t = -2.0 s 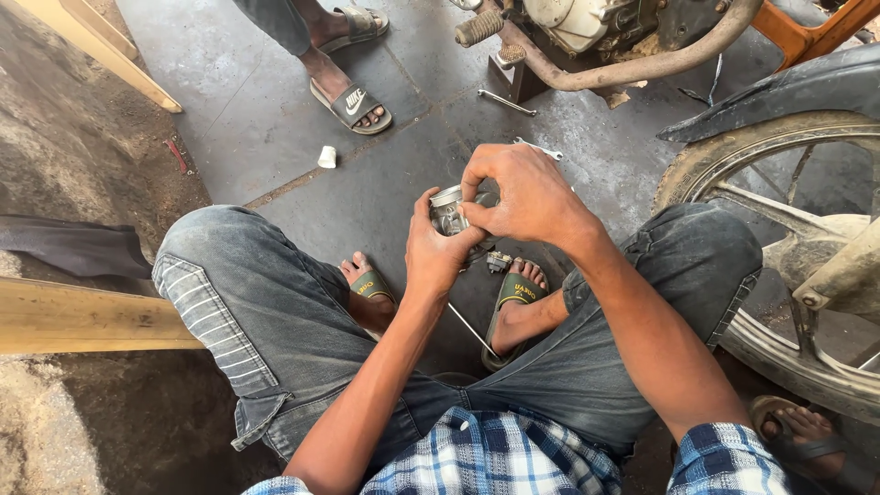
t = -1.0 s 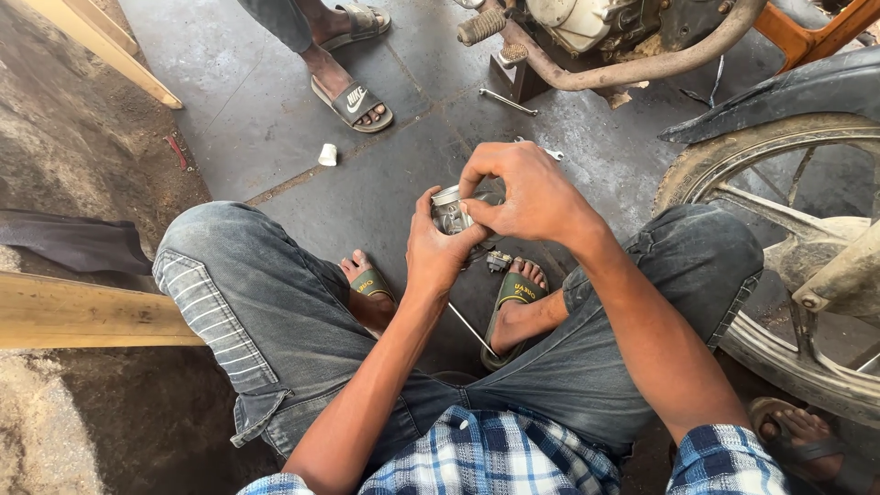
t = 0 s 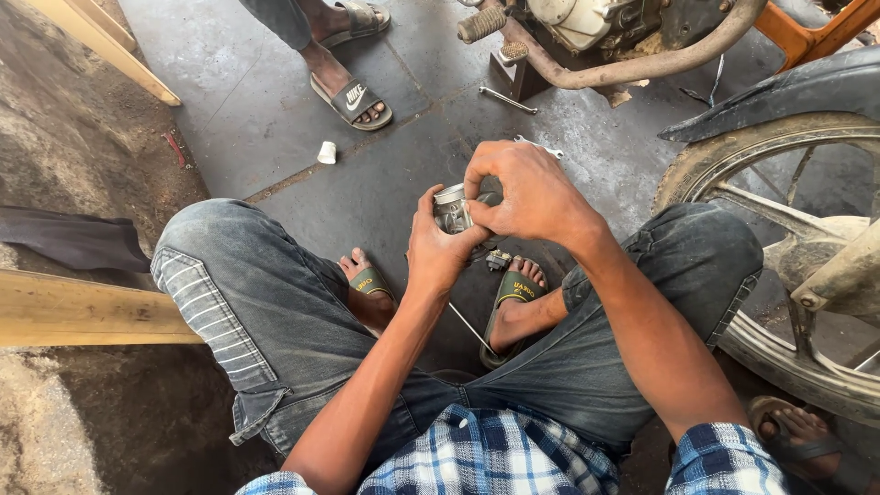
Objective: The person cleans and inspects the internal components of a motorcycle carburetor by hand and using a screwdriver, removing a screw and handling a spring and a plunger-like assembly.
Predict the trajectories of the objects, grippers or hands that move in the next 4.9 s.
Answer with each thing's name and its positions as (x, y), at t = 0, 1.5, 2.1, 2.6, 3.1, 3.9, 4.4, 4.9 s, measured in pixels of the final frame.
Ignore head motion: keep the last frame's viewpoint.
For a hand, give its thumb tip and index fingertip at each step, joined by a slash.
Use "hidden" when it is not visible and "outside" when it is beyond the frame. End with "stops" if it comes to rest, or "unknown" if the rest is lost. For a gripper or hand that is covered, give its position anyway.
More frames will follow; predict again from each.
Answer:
round metal carburetor cap: (490, 194) (493, 198) (479, 205) (476, 204) (474, 203) stops
small metal screw: (467, 203) (470, 208) (483, 177) (480, 152) hidden hidden hidden hidden
left hand: (490, 228)/(440, 185) (494, 231)/(439, 185) (485, 214)/(440, 186) (477, 208)/(439, 188) (474, 206)/(438, 189) (468, 203)/(433, 187) stops
right hand: (472, 207)/(478, 194) (480, 211)/(479, 199) (487, 174)/(487, 167) (484, 154)/(485, 147) (476, 182)/(478, 174) (475, 197)/(449, 193) (475, 191)/(446, 189) (467, 149)/(465, 145)

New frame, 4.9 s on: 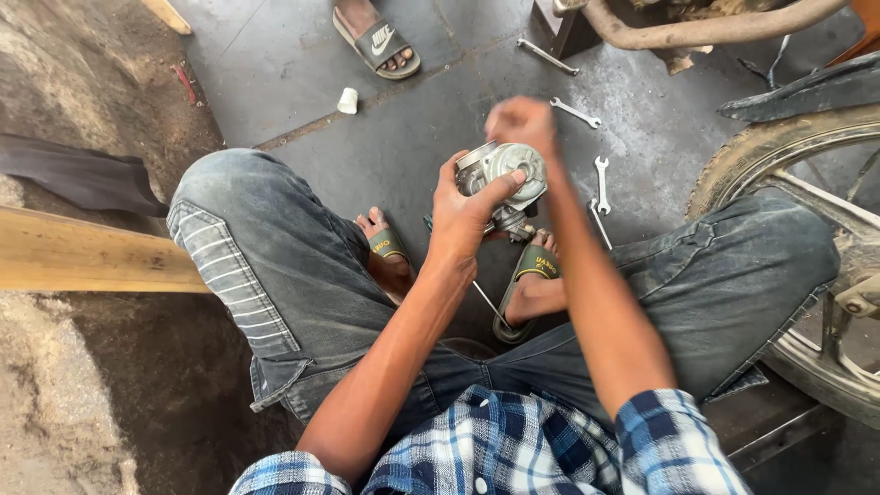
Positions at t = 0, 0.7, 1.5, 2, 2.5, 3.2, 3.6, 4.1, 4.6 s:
round metal carburetor cap: (514, 170) (519, 169) (539, 146) (526, 159) (528, 156) (521, 154) (500, 167) (521, 147) (516, 151)
left hand: (514, 176)/(473, 152) (513, 169)/(478, 149) (487, 151)/(485, 151) (447, 151)/(481, 150) (445, 148)/(489, 156) (445, 144)/(479, 151) (441, 146)/(475, 149) stops
right hand: (504, 112)/(501, 107) (513, 210)/(502, 147) (532, 184)/(533, 113) (516, 200)/(522, 137) (518, 199)/(519, 139) (512, 191)/(514, 133) (493, 208)/(487, 153) (506, 194)/(516, 131) (508, 193)/(511, 129)

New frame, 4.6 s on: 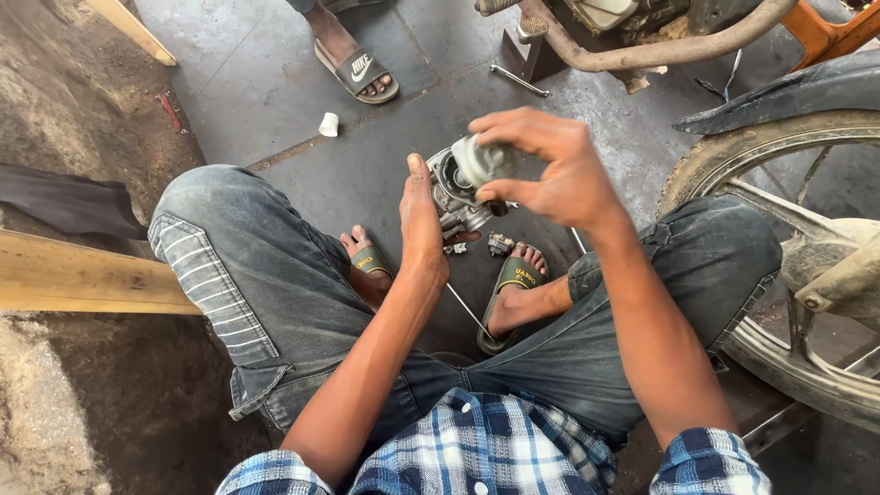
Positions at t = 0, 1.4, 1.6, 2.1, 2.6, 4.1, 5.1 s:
round metal carburetor cap: (484, 159) (470, 170) (474, 172) (481, 165) (476, 171) (462, 155) (515, 130)
left hand: (414, 155)/(448, 161) (417, 157)/(448, 164) (420, 158)/(451, 165) (417, 158)/(449, 164) (417, 156)/(451, 163) (460, 173)/(453, 163) (440, 176)/(457, 173)
right hand: (479, 198)/(479, 140) (473, 205)/(479, 159) (474, 210)/(481, 161) (470, 206)/(476, 157) (462, 213)/(465, 157) (475, 180)/(482, 132) (537, 111)/(533, 102)

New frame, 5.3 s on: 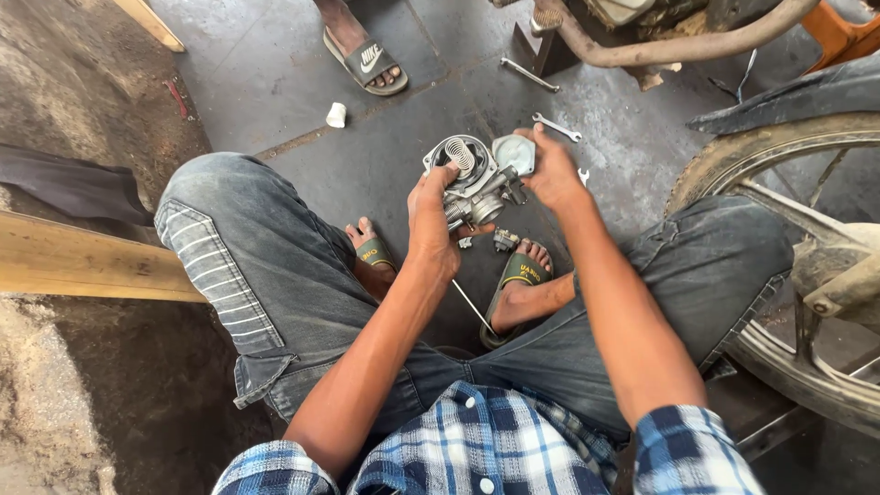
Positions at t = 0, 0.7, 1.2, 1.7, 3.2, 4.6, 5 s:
metal carburetor body: (470, 183) (476, 180) (483, 188) (488, 187) (488, 183) (488, 183) (495, 182)
round metal carburetor cap: (514, 154) (477, 260) stops
long coil spring: (459, 155) (477, 155) (491, 173) (487, 176) hidden (620, 70) (602, 72)
left hand: (450, 165)/(464, 165) (461, 164)/(461, 158) (475, 170)/(465, 149) (469, 157)/(470, 145) (501, 170)/(468, 146) (464, 156)/(464, 145) (469, 163)/(471, 135)
right hand: (532, 130)/(515, 135) (490, 141)/(489, 135) (499, 152)/(478, 121) (487, 173)/(478, 132) (483, 181)/(468, 148) (680, 70)/(691, 70) (684, 83)/(688, 71)

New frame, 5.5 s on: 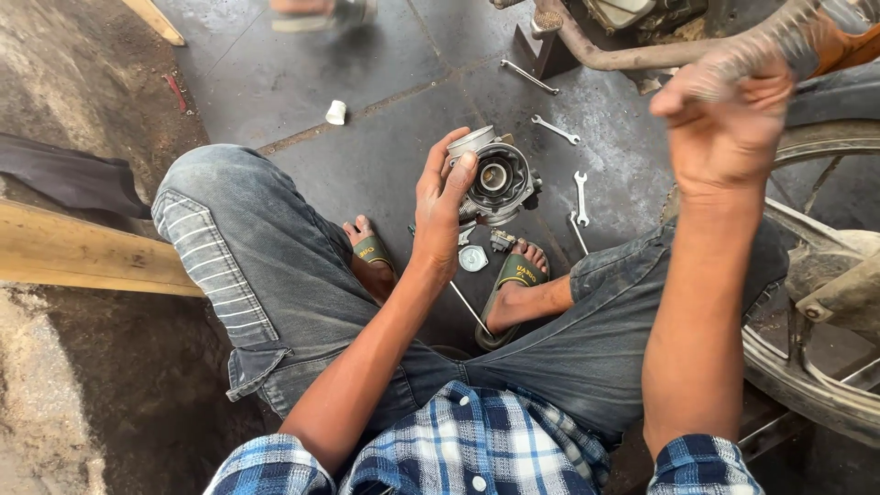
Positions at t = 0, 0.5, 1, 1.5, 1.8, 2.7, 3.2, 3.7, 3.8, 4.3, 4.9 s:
metal carburetor body: (492, 179) (493, 176) (512, 197) (512, 196) (505, 194) (492, 191) (489, 187) (454, 166) (436, 158) (470, 175) (472, 177)
long coil spring: (753, 55) (734, 55) (508, 113) (507, 129) (500, 136) (519, 134) (496, 107) (514, 198) (514, 198) (514, 198) hidden
left hand: (467, 157)/(468, 131) (468, 154)/(469, 130) (491, 167)/(496, 147) (490, 168)/(503, 137) (479, 167)/(495, 127) (463, 161)/(477, 121) (460, 159)/(476, 128) (419, 135)/(434, 123) (394, 130)/(415, 121) (433, 140)/(447, 132) (423, 140)/(454, 147)
right hand: (684, 78)/(703, 77) (686, 78)/(707, 71) (553, 130)/(545, 109) (552, 132)/(530, 127) (547, 145)/(526, 139) (581, 140)/(577, 126) (578, 135)/(567, 124) (565, 128)/(556, 112) (563, 125)/(554, 109) (517, 145)/(508, 126) (483, 211)/(473, 186)

